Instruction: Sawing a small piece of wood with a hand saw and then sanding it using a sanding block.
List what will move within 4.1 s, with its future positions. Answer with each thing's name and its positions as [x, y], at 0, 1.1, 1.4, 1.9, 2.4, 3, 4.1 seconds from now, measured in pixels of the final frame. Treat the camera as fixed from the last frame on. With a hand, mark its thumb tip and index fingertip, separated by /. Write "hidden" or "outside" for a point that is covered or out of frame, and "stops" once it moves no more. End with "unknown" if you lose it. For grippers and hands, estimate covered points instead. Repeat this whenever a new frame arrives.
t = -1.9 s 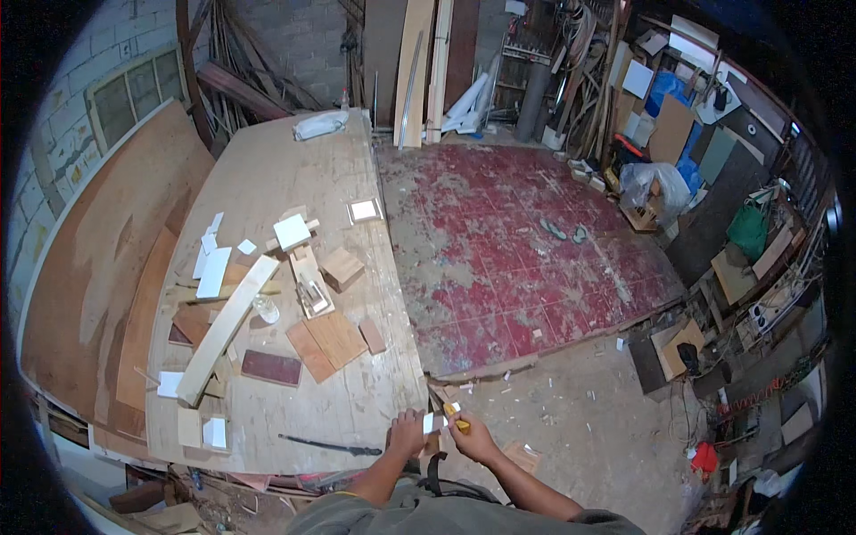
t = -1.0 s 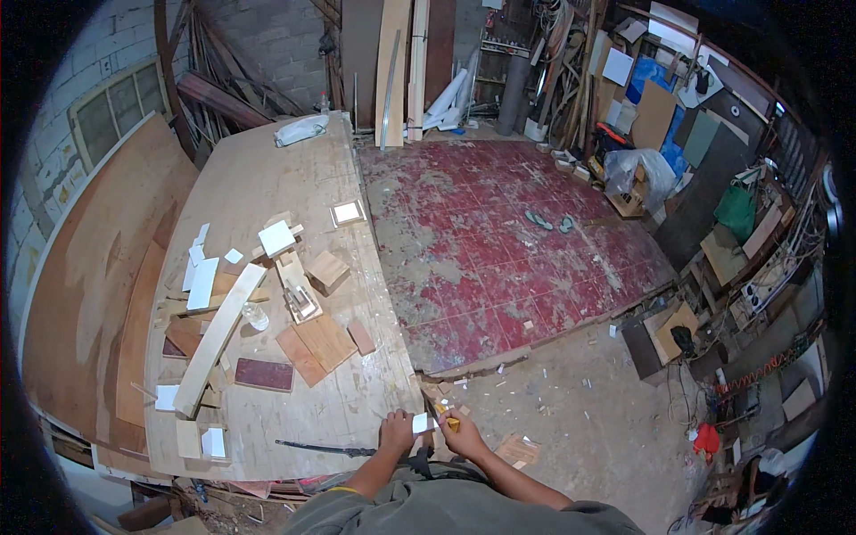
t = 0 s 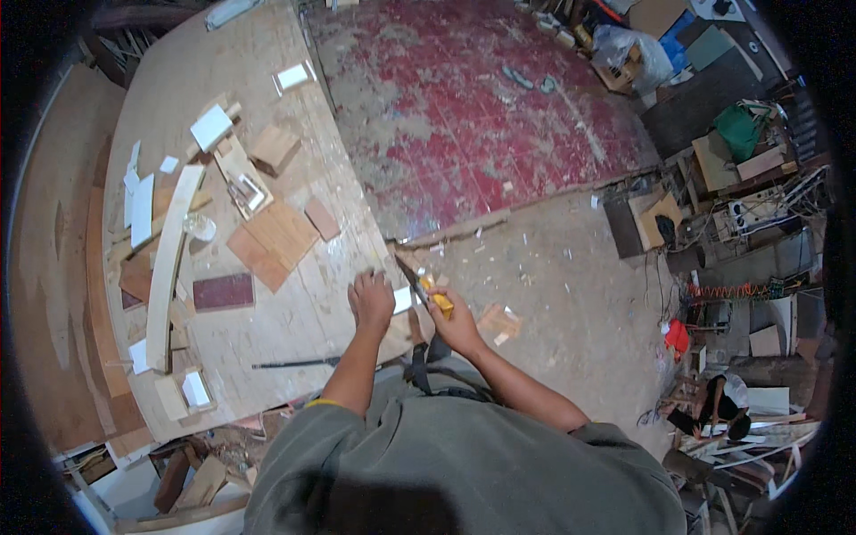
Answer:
hand saw with yellow handle: [421, 284] [424, 279] [421, 287] [426, 288] [430, 292] [433, 305] [439, 320]
right hand: [430, 304]/[430, 293] [427, 297]/[425, 287] [433, 314]/[430, 305] [437, 318]/[434, 308] [449, 327]/[446, 323] [443, 348]/[442, 339] [459, 363]/[457, 357]

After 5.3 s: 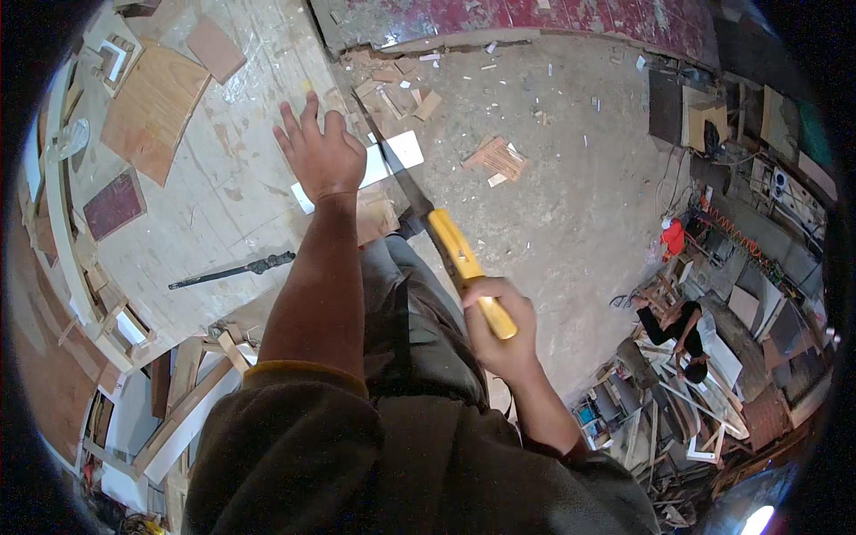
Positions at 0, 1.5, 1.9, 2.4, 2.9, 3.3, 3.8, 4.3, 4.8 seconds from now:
hand saw with yellow handle: [431, 214] [419, 215] [398, 160] [415, 203] [408, 168] [390, 135] [393, 164] [407, 184] [413, 174]
small white-faced wood strip: [366, 169] [364, 169] [374, 169] [373, 181] [378, 172] [366, 155] [367, 151] [364, 150] [367, 144]
left hand: [338, 128]/[338, 121] [335, 126]/[334, 118] [348, 133]/[346, 126] [357, 137]/[358, 126] [359, 130]/[359, 119] [344, 100]/[342, 92] [342, 114]/[343, 99] [335, 113]/[338, 98] [341, 123]/[343, 113]
right hand: [470, 302]/[464, 297] [441, 306]/[436, 282] [427, 245]/[425, 235] [439, 276]/[437, 269] [426, 228]/[425, 215] [402, 188]/[400, 176] [420, 248]/[418, 235] [440, 274]/[438, 266] [444, 264]/[442, 255]

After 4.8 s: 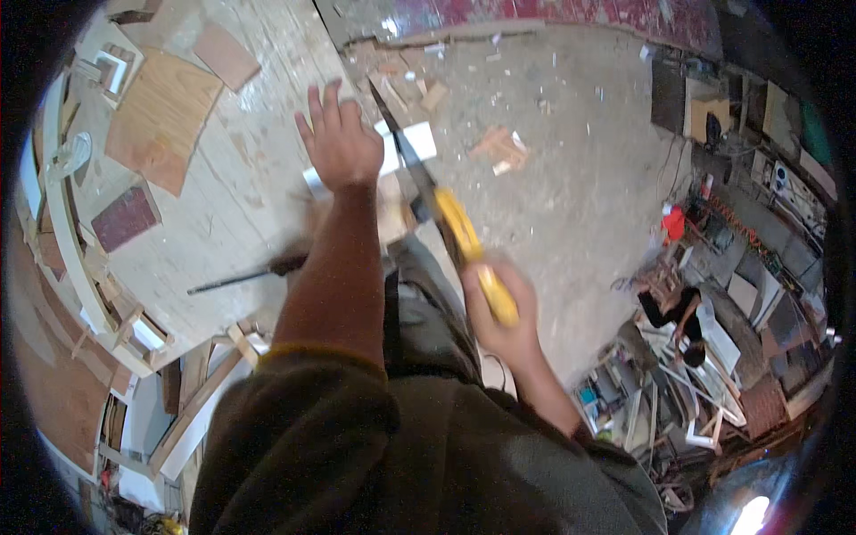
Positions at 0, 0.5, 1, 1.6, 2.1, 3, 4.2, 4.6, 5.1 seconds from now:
hand saw with yellow handle: [436, 195] [424, 169] [437, 194] [427, 163] [422, 154] [424, 151] [432, 172] [429, 161] [436, 193]
left hand: [356, 134]/[358, 124] [358, 126]/[359, 119] [359, 126]/[360, 115] [351, 110]/[353, 100] [352, 113]/[351, 97] [351, 121]/[350, 112] stops
right hand: [466, 278]/[464, 270] [443, 244]/[443, 236] [463, 263]/[460, 259] [447, 228]/[447, 217] [449, 234]/[447, 224] [452, 240]/[449, 233] [450, 255]/[446, 245] [455, 260]/[454, 251] [455, 289]/[454, 270]

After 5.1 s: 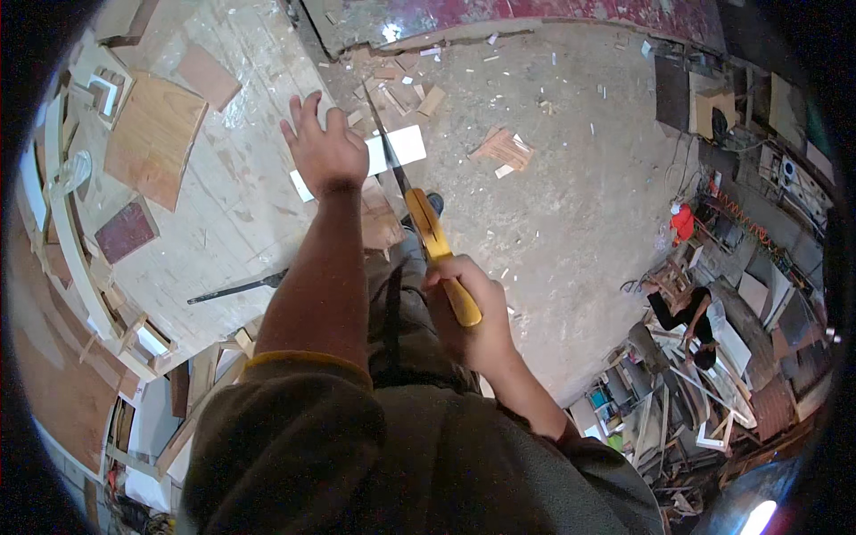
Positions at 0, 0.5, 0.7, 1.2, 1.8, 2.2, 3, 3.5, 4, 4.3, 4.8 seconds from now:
hand saw with yellow handle: [413, 198] [417, 187] [422, 178] [416, 179] [398, 169] [400, 175] [426, 208] [405, 165] [432, 220] [424, 218] [415, 171]
small white-faced wood strip: [370, 159] [376, 155] [377, 153] [377, 148] [368, 150] [373, 155] [379, 153] [382, 152] [371, 156] [369, 160] [391, 157]
right hand: [437, 296]/[433, 277] [441, 254]/[433, 240] [449, 202]/[441, 183] [435, 185]/[430, 163] [409, 174]/[416, 138] [432, 196]/[435, 166] [460, 277]/[455, 260] [444, 224]/[443, 215] [473, 265]/[471, 250] [465, 269]/[466, 260] [450, 214]/[446, 210]

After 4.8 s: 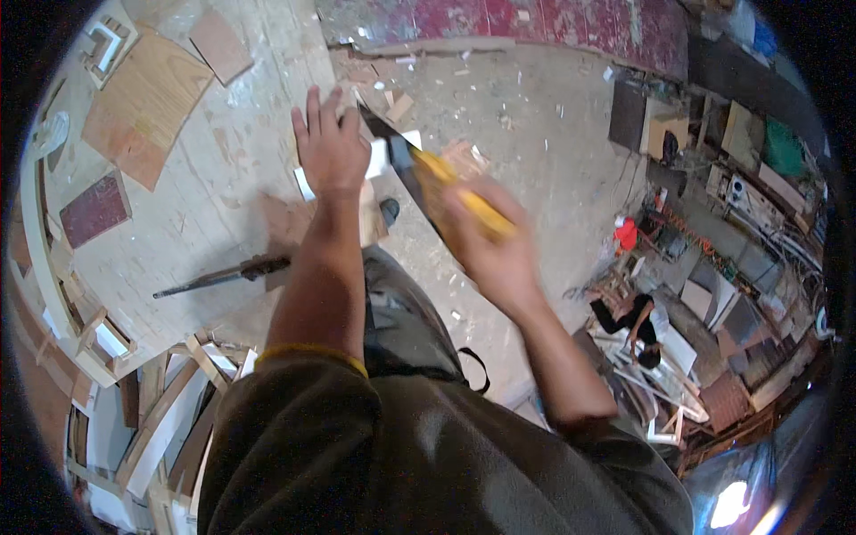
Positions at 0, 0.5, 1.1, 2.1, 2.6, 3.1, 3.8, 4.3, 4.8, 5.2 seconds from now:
hand saw with yellow handle: [421, 170] [422, 192] [415, 177] [398, 165] [394, 142] [399, 155] [411, 161] [418, 213] [419, 195] [440, 223]
small white-faced wood strip: [373, 159] [364, 162] [369, 166] [354, 151] stops
left hand: [344, 131]/[346, 119] [339, 127]/[341, 119] [348, 125]/[351, 117] [326, 106]/[316, 103] [326, 112]/[320, 108] [324, 119]/[318, 108] [329, 118]/[326, 113] [321, 123]/[321, 118] [326, 119]/[324, 113] [325, 117]/[322, 113]
right hand: [450, 209]/[446, 206] [459, 244]/[456, 241] [436, 224]/[433, 218] [419, 211]/[423, 181] [411, 173]/[407, 167] [427, 220]/[423, 215] [431, 215]/[426, 212] [437, 262]/[434, 258] [435, 260]/[435, 250] [462, 289]/[456, 281]

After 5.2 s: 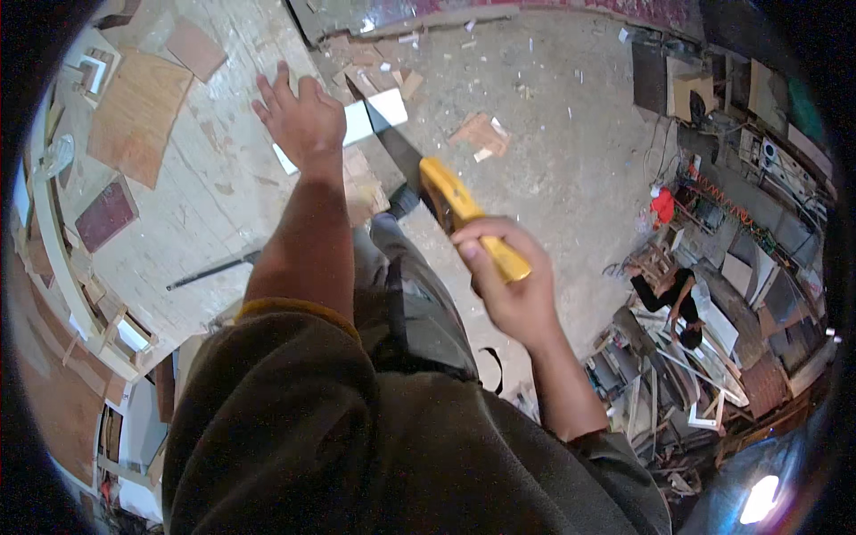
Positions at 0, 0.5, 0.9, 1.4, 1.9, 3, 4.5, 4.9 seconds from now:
hand saw with yellow handle: [425, 174] [384, 125] [414, 145] [411, 148] [394, 129] [508, 231] [278, 170] [246, 188]
small white-faced wood strip: [353, 124] [355, 117] [355, 120] [349, 120] [348, 119] [342, 119] [226, 369] [244, 397]
left hand: [318, 89]/[316, 86] [317, 86]/[315, 85] [319, 93]/[315, 90] [309, 88]/[308, 86] [316, 95]/[314, 93] [345, 131]/[316, 98] [208, 387]/[217, 340] [230, 406]/[232, 380]
right hand: [456, 248]/[450, 239] [415, 187]/[411, 171] [445, 204]/[441, 170] [452, 228]/[445, 203] [448, 219]/[438, 195] [512, 277]/[514, 263] [356, 94]/[334, 108] [285, 114]/[287, 109]

